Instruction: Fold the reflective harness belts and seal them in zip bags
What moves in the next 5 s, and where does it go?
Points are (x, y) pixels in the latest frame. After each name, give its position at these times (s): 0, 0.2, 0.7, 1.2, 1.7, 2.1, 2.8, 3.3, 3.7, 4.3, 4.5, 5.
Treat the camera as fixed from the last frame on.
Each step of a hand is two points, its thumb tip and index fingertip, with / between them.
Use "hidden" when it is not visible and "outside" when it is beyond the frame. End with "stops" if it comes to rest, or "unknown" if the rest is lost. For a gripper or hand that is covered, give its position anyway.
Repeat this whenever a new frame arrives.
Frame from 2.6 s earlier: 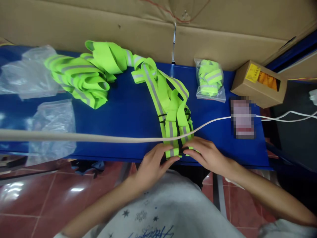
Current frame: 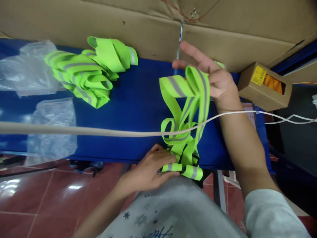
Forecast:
neon green reflective harness belt: (185, 126) (189, 128) (182, 129) (186, 127) (186, 124) (186, 121) (183, 130) (182, 128) (179, 124) (179, 128) (178, 128) (177, 126)
left hand: (180, 173)/(174, 170) (180, 173)/(173, 170) (179, 172)/(173, 169) (180, 173)/(173, 170) (180, 173)/(173, 169) (180, 173)/(174, 168) (180, 170)/(175, 163) (180, 169)/(176, 156) (180, 171)/(178, 160) stops
right hand: (192, 67)/(178, 70) (201, 73)/(189, 78) (181, 89)/(173, 78) (208, 86)/(191, 75) (212, 59)/(196, 61) (197, 51)/(194, 48) (167, 55)/(168, 59) (208, 144)/(203, 126) (201, 177)/(188, 138) (200, 157)/(193, 155) (198, 153)/(195, 150) (194, 171)/(184, 144)

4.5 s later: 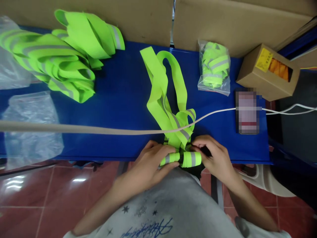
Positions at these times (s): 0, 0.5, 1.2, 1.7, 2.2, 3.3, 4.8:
neon green reflective harness belt: (174, 122) (173, 120) (172, 119) (174, 117) (173, 118) (172, 116) (177, 108)
left hand: (178, 164)/(175, 154) (178, 163)/(176, 156) (176, 155)/(171, 145) (178, 158)/(174, 149) (179, 157)/(182, 136) (174, 173)/(181, 142) (172, 144)/(173, 129)
right hand: (196, 148)/(192, 145) (191, 167)/(180, 139) (195, 155)/(187, 129) (192, 141)/(190, 110) (187, 134)/(174, 125) (187, 162)/(182, 140) (183, 136)/(185, 122)

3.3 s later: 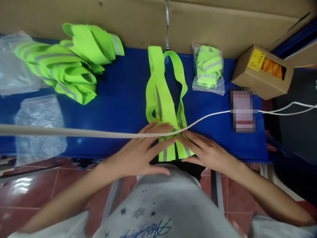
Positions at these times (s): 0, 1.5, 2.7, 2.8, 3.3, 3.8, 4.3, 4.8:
neon green reflective harness belt: (168, 116) (172, 107) (165, 102) (164, 103) (164, 97) (164, 98) (163, 95) (165, 99)
left hand: (170, 171)/(176, 140) (168, 143)/(169, 128) (163, 122)/(160, 101) (162, 121)/(159, 100) (163, 88)/(154, 92) (168, 117)/(162, 92) (163, 89)/(156, 93) (167, 114)/(168, 84)
right hand: (183, 161)/(178, 138) (179, 135)/(180, 121) (171, 106)/(173, 102) (169, 120)/(169, 101) (169, 99)/(171, 89) (170, 96)/(167, 91) (162, 96)/(167, 85) (166, 85)/(164, 82)

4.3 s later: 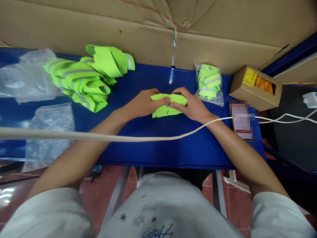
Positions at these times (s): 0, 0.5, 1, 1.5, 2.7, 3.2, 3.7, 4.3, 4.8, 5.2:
neon green reflective harness belt: (168, 105) (170, 109) (173, 110) (177, 118) (200, 120) (194, 117) (191, 118) (198, 119) (199, 106) (200, 109)
clear zip bag: (50, 134) (50, 134) (50, 134) (50, 134) (167, 104) (149, 100) (159, 94) (163, 78) (167, 83) (157, 101)
left hand: (169, 100)/(161, 103) (172, 122)/(173, 96) (173, 116)/(170, 102) (180, 125)/(176, 113) (180, 135)/(185, 131) (169, 139)/(176, 138) (179, 118)/(179, 109) (189, 117)/(191, 112) (184, 111)/(187, 115) (187, 116)/(188, 118)
right hand: (168, 106)/(171, 97) (171, 97)/(170, 94) (168, 122)/(172, 106) (172, 123)/(170, 116) (205, 131)/(192, 112) (193, 124)/(189, 110) (187, 126)/(187, 116) (189, 128)/(188, 117) (193, 111)/(195, 98) (192, 116)/(196, 101)

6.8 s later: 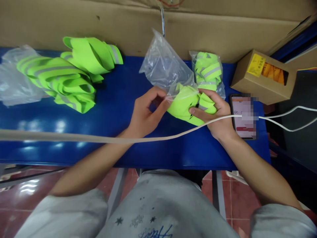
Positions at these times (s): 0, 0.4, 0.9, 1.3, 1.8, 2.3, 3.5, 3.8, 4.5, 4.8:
neon green reflective harness belt: (190, 104) (192, 103) (187, 108) (180, 110) (190, 100) (177, 97) (161, 86) (178, 96) (174, 123) (174, 123)
clear zip bag: (166, 67) (170, 77) (151, 93) (154, 93) (169, 61) (165, 67) (166, 90) (184, 101) (176, 113) (176, 113)
left hand: (173, 102)/(167, 105) (170, 110)/(166, 114) (182, 118)/(179, 112) (183, 123)/(187, 123) (189, 113)/(183, 103) (180, 102)/(183, 99) (176, 104)/(169, 115) (156, 91)/(161, 90) (166, 88)/(163, 95) (166, 88)/(162, 93)
right hand: (187, 110)/(194, 92) (190, 104)/(197, 91) (182, 115)/(186, 101) (184, 117)/(189, 109) (188, 105)/(207, 101) (186, 124)/(186, 90) (184, 116)/(195, 90) (194, 114)/(198, 110) (199, 97)/(199, 102) (199, 97)/(202, 99)

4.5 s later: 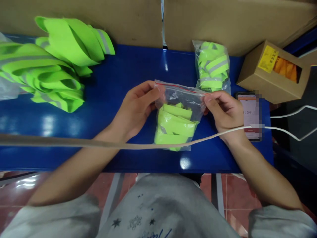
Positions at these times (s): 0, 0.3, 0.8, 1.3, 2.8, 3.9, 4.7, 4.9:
neon green reflective harness belt: (175, 126) (175, 126) (174, 126) (166, 130) (157, 126) (160, 129) (161, 133) (162, 135)
clear zip bag: (177, 114) (177, 115) (177, 116) (168, 120) (165, 115) (167, 119) (167, 124) (168, 127)
left hand: (167, 86)/(162, 93) (167, 85)/(161, 92) (166, 88)/(161, 91) (165, 89)/(165, 95) (163, 83)/(161, 87) (171, 94)/(168, 94) (174, 101)/(176, 100) (177, 105)/(178, 104)
right hand: (204, 96)/(203, 102) (204, 97)/(207, 99) (206, 99)/(209, 99) (194, 119)/(189, 114) (193, 112)/(199, 113) (191, 110)/(195, 112) (190, 114)/(192, 115) (190, 115)/(193, 118)

